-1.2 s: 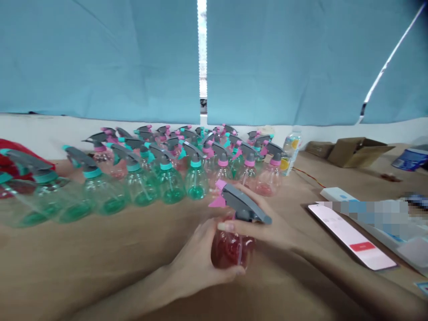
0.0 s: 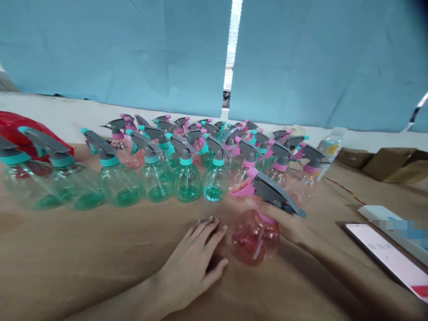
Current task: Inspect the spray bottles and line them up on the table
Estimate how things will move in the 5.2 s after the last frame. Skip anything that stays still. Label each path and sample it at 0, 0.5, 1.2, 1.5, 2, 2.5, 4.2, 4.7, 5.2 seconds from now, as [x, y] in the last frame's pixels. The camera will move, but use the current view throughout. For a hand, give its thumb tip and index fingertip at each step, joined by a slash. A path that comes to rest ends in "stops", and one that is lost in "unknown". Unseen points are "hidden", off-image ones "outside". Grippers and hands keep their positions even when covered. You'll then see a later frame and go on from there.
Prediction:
pink spray bottle with grey trigger head: [257, 226] [262, 226] [261, 226] [261, 226] [263, 227] [261, 228] [266, 227] [263, 225] [261, 224]
left hand: [224, 261]/[226, 229] [223, 259]/[226, 230] [223, 256]/[226, 231] [223, 257]/[226, 231] [225, 248]/[227, 225] unknown

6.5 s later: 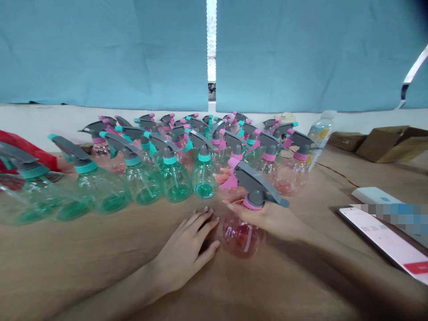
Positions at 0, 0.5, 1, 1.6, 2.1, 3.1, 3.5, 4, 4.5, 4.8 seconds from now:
pink spray bottle with grey trigger head: [245, 218] [247, 220] [247, 220] [247, 220] [247, 220] [248, 220] [248, 220] [249, 221] stops
right hand: [231, 205]/[222, 204] [235, 207]/[234, 212] [229, 208]/[227, 212] [233, 204]/[231, 210] [235, 207]/[230, 207] [235, 210]/[224, 205] [237, 209]/[215, 190] [239, 214]/[228, 207] [245, 215]/[242, 216] [240, 212]/[232, 209]

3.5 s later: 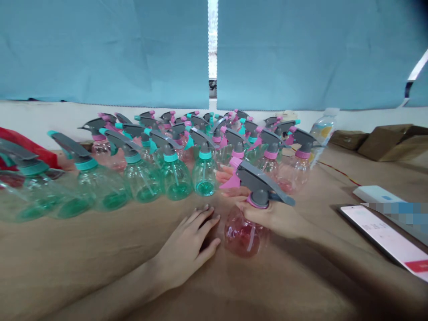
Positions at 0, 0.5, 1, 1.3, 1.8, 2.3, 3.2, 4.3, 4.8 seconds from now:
right hand: [238, 206]/[216, 188] [240, 211]/[229, 205] [246, 212]/[243, 214] [241, 210]/[233, 207] [240, 210]/[236, 212] [238, 208]/[235, 212] [238, 207]/[238, 213] [246, 205]/[242, 199] unknown

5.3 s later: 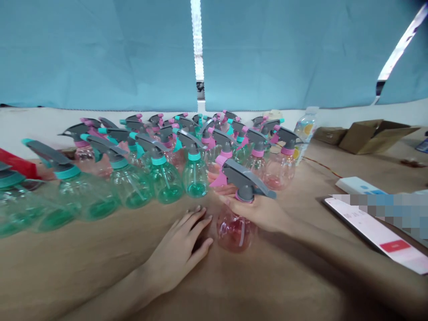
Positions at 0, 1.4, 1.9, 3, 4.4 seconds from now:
pink spray bottle with grey trigger head: [238, 212] [330, 203] [328, 155] [309, 158] [311, 166]
left hand: [211, 241]/[212, 219] [273, 234]/[272, 216] [304, 222]/[302, 207] [304, 221]/[303, 206] outside/[18, 250]
right hand: [224, 199]/[220, 202] [330, 216]/[327, 205] [329, 158]/[322, 148] [305, 162]/[302, 153] [32, 266]/[22, 259]

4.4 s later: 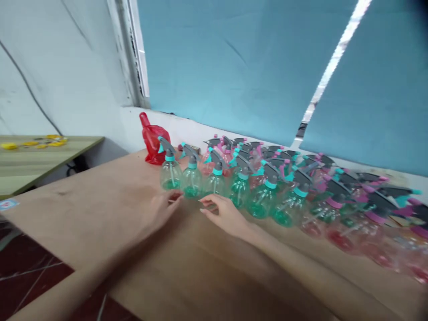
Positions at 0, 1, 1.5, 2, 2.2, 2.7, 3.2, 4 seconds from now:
green spray bottle with grey trigger head: [171, 169] [168, 171] [163, 179] [210, 217] [265, 234] [394, 292] outside [417, 273]
left hand: [182, 197]/[183, 196] [173, 173]/[170, 166] [171, 187]/[160, 172] [217, 232]/[202, 206] [271, 259]/[245, 219] outside/[345, 256] [327, 289]/[326, 252] [322, 288]/[317, 259]
right hand: [205, 211]/[200, 204] [174, 202]/[178, 186] [181, 205]/[178, 199] [214, 226]/[220, 192] [254, 223]/[257, 192] [365, 249]/[354, 228] [397, 255]/[382, 244] [382, 243]/[362, 225]

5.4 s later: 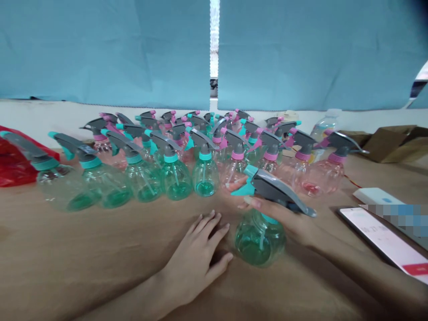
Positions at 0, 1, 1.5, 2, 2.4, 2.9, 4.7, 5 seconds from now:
right hand: [248, 200]/[234, 182] [248, 202]/[235, 183] [250, 202]/[243, 204] [247, 201]/[238, 196] [246, 204]/[234, 187] [245, 204]/[236, 189] [245, 202]/[235, 192] unknown

